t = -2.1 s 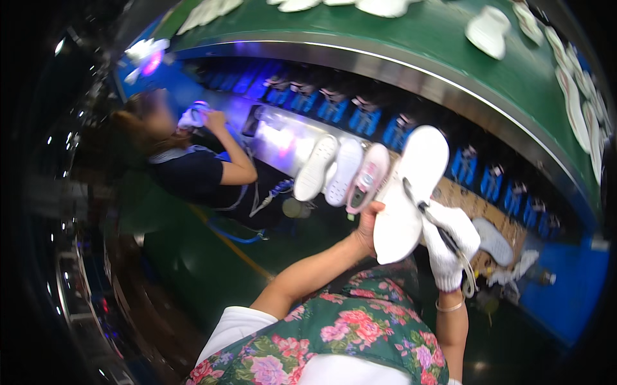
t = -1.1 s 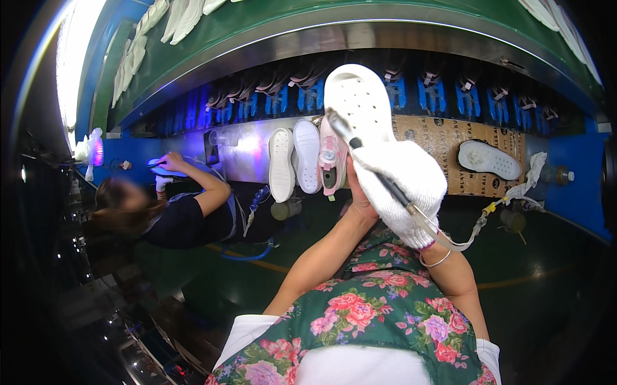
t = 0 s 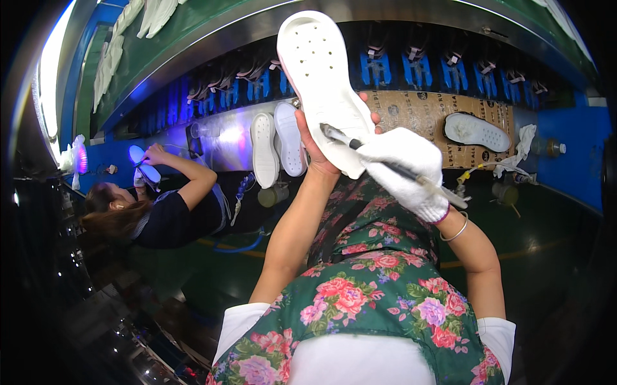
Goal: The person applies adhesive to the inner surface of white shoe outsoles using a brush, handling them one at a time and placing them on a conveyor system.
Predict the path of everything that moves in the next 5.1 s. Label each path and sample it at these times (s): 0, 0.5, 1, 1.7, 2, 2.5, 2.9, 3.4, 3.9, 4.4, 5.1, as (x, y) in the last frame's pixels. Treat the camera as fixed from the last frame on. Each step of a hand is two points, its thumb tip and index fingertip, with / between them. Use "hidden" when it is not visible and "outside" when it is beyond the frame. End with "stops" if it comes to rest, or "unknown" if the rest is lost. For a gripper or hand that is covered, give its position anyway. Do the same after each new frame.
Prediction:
adhesive brush with hose: (371, 154) (370, 194) (373, 173) (435, 149) (468, 157) (430, 147) (434, 126) (359, 144) (339, 134) (321, 159) (314, 177)
white outsole with pink trim: (326, 94) (364, 92) (390, 101) (379, 113) outside outside hidden hidden hidden hidden hidden
white outsole with pink trim: hidden hidden hidden outside outside (278, 46) (248, 105) (348, 177) (345, 155) (319, 140) (282, 112)
left hand: (289, 113)/(355, 92) (291, 97)/(372, 82) (324, 89)/(385, 93) (327, 117)/(392, 106) outside outside (156, 112)/(162, 91) (297, 163)/(362, 155) (305, 145)/(358, 123) (273, 134)/(326, 109) (242, 125)/(313, 103)
right hand: (369, 165)/(364, 151) (361, 202)/(356, 195) (368, 181)/(364, 171) (439, 159)/(439, 138) (470, 163)/(474, 153) (430, 146)/(430, 138) (449, 133)/(446, 119) (354, 153)/(352, 140) (343, 149)/(325, 137) (330, 173)/(317, 160) (324, 184)/(311, 173)

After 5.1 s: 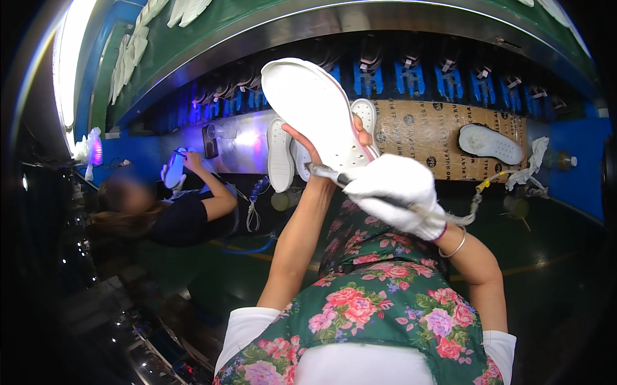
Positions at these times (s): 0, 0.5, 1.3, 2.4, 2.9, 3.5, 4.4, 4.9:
adhesive brush with hose: (359, 186) (363, 178) (353, 186) (377, 158) (389, 145) (372, 140) (359, 142) (371, 153)
white outsole with pink trim: (320, 117) (319, 107) (375, 120) (364, 121) (364, 144) (350, 133) (352, 123) (348, 115)
left hand: (278, 128)/(353, 112) (274, 107)/(348, 96) (363, 89)/(390, 109) (370, 74)/(387, 100) (349, 135)/(378, 129) (309, 145)/(362, 111) (329, 140)/(380, 121) (319, 134)/(376, 109)
right hand: (366, 193)/(357, 182) (363, 196)/(351, 187) (356, 204)/(344, 200) (380, 165)/(375, 149) (390, 149)/(386, 140) (376, 153)/(375, 139) (356, 164)/(354, 136) (371, 171)/(367, 147)

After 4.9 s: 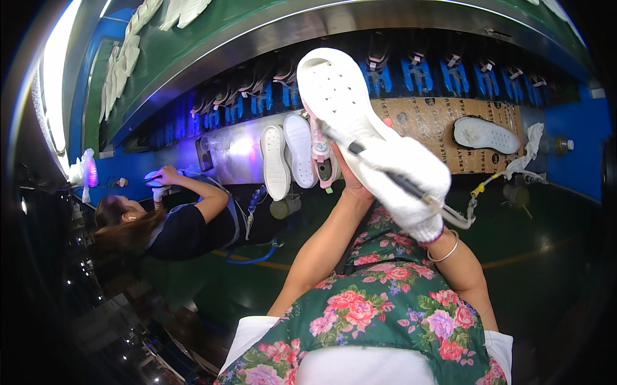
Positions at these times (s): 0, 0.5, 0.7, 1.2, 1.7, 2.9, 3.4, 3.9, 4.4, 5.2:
adhesive brush with hose: (371, 159) (368, 176) (388, 165) (380, 210) (394, 189) (454, 170) (426, 162) (391, 163) (376, 154) (345, 178)
white outsole with pink trim: (347, 120) (346, 113) (344, 108) (367, 107) (398, 116) outside stops
white outsole with pink trim: outside outside outside outside outside outside outside (335, 192) (364, 181) (341, 159)
left hand: (319, 141)/(375, 112) (308, 133)/(373, 104) (306, 127)/(372, 101) (310, 119)/(385, 100) (324, 106)/(397, 99) outside (251, 12)/(240, 3) (287, 135)/(302, 129) (316, 167)/(388, 163) (299, 152)/(349, 129)
right hand: (372, 177)/(367, 154) (375, 187)/(370, 176) (385, 185)/(379, 169) (381, 216)/(376, 208) (386, 204)/(384, 192) (453, 169)/(454, 160) (429, 162)/(428, 154) (399, 171)/(394, 153) (379, 164)/(375, 146) (356, 186)/(340, 173)

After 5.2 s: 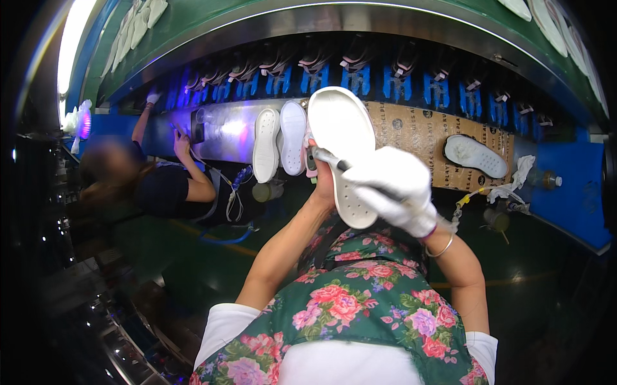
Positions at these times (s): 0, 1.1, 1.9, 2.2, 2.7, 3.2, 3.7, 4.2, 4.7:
adhesive brush with hose: (355, 173) (358, 172) (346, 180) (359, 175) (362, 164) (375, 141) (392, 142) (380, 160) (365, 136)
white outsole with pink trim: (344, 154) (314, 114) (367, 131) (363, 137) (356, 137) (346, 119) (361, 142) (353, 133) (364, 126)
left hand: (307, 139)/(357, 127) (273, 107)/(339, 100) (360, 90)/(382, 116) (381, 98)/(384, 132) (388, 109)/(373, 117) (339, 74)/(377, 101) (333, 127)/(362, 128) (308, 142)/(371, 119) (334, 145)/(383, 136)
right hand: (363, 183)/(352, 168) (354, 194)/(346, 184) (355, 198)/(341, 189) (353, 187)/(346, 177) (359, 173)/(353, 162) (385, 143)/(381, 130) (380, 144)/(376, 133) (377, 170)/(377, 158) (363, 157)/(360, 132)

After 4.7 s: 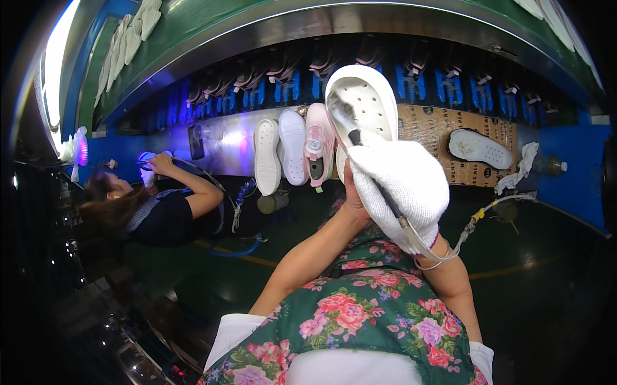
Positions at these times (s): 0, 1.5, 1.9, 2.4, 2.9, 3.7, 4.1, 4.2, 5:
adhesive brush with hose: (364, 154) (387, 171) (376, 194) (383, 204) (381, 204) (435, 136) (477, 179) (468, 176) (444, 155)
white outsole with pink trim: (366, 135) (342, 118) (345, 107) (371, 116) (404, 126) (377, 141) (449, 48) outside hidden
white outsole with pink trim: hidden hidden hidden hidden hidden outside outside outside (267, 15)
left hand: (337, 155)/(387, 141) (303, 132)/(372, 109) (301, 127)/(377, 109) (306, 112)/(390, 105) (320, 102)/(398, 110) (335, 127)/(387, 135) (387, 32)/(469, 43) outside/(482, 14) (193, 49)/(186, 43)
right hand: (364, 174)/(359, 152) (382, 183)/(381, 173) (379, 202)/(376, 192) (378, 212)/(375, 200) (378, 215)/(373, 206) (425, 152)/(424, 139) (478, 187)/(484, 174) (469, 184)/(473, 172) (450, 159)/(448, 148)

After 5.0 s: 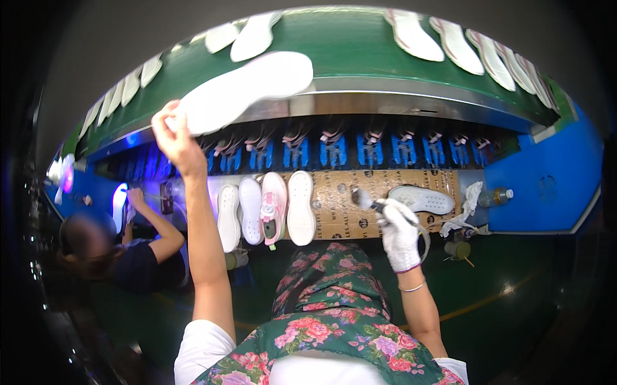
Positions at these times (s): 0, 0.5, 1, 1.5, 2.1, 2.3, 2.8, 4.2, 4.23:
adhesive brush with hose: (383, 208) (326, 215) (323, 204) (316, 198) (307, 227) (298, 247) (306, 229) (307, 242) (308, 239)
white outsole with pink trim: (243, 91) (308, 255) (306, 234) (301, 223) (278, 207) (266, 194) (258, 186) (306, 212) (305, 211)
left hand: (184, 112)/(179, 105) (276, 206)/(303, 204) (271, 221)/(326, 210) (267, 211)/(318, 200) (238, 203)/(297, 185) (234, 196)/(293, 188) (226, 182)/(284, 174) (327, 187)/(321, 199) (327, 187)/(320, 198)
right hand: (389, 210)/(387, 202) (325, 224)/(323, 208) (325, 213)/(319, 199) (319, 213)/(313, 200) (308, 243)/(299, 232) (304, 254)/(292, 245) (306, 249)/(298, 240) stops

